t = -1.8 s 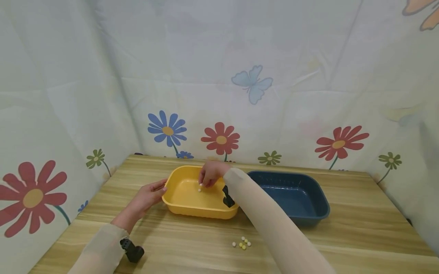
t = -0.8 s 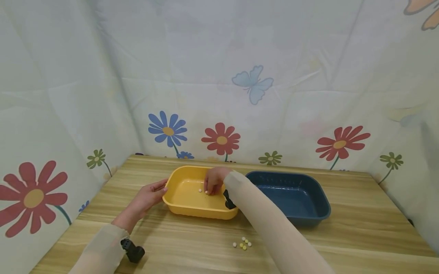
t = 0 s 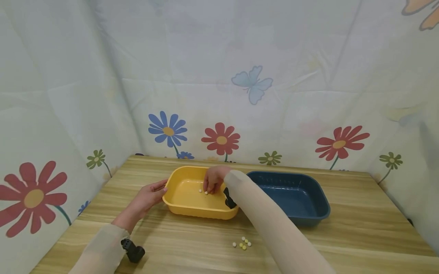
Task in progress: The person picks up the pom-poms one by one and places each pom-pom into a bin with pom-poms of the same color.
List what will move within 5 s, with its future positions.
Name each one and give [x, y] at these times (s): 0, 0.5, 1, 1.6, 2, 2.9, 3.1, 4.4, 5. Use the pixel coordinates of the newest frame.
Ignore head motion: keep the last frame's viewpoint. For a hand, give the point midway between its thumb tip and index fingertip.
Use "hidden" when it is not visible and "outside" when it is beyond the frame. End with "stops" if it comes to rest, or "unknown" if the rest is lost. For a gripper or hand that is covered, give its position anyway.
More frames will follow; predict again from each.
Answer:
white pom-pom: [249, 244] [249, 244] [249, 244] [249, 244] [249, 244] [249, 244] [249, 244] [250, 244] [242, 222]
right hand: [203, 190] [200, 177] [203, 171] [224, 181] [237, 200] [248, 235] [249, 238] [245, 242] [239, 221]

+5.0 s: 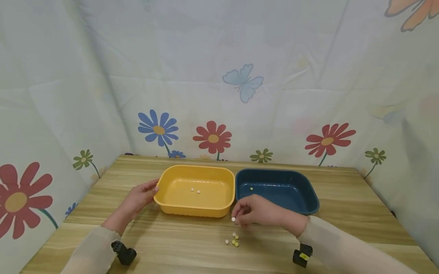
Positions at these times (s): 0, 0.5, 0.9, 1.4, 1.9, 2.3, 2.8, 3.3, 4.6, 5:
white pom-pom: [233, 219] [221, 190] [212, 176] [202, 168] [197, 168] [196, 172] [196, 178] [198, 183] [202, 188] [203, 188]
right hand: [230, 219] [218, 191] [209, 176] [199, 169] [194, 168] [193, 173] [193, 179] [195, 182] [199, 188] [199, 188]

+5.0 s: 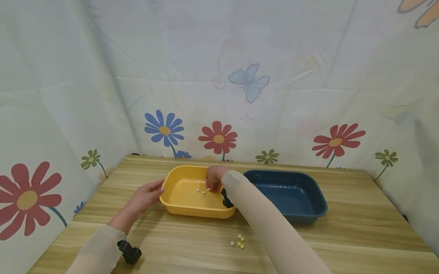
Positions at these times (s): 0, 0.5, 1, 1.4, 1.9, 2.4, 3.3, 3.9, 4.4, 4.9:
right hand: [205, 189] [205, 184] [200, 171] [199, 165] [206, 170] [216, 181] [237, 224] [238, 243] stops

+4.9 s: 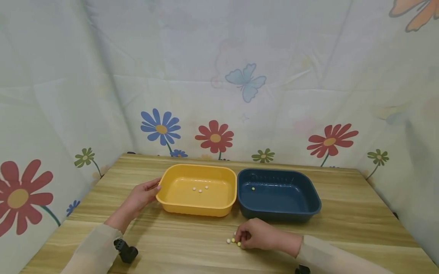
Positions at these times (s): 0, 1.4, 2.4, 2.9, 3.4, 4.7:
yellow pom-pom: [239, 244] [263, 187] [268, 178] [268, 183] [268, 189] [265, 193]
right hand: [235, 241] [258, 187] [263, 178] [263, 182] [264, 189] [262, 192]

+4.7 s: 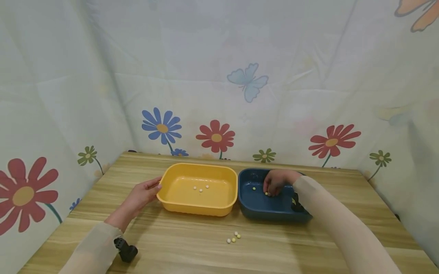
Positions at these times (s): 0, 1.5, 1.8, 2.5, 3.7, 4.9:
right hand: [262, 192] [259, 185] [250, 199] [238, 228] [235, 234] [239, 232]

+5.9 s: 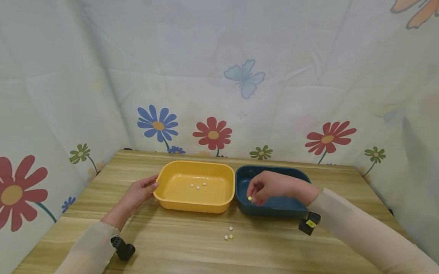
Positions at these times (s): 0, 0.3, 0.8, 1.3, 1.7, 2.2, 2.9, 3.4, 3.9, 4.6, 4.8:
yellow pom-pom: [250, 198] [258, 190] [269, 188] [273, 189] [274, 190] [274, 193] stops
right hand: [245, 198] [253, 190] [264, 187] [269, 189] [270, 190] [270, 192] [269, 193] [270, 193] [270, 192] [267, 178] [265, 178]

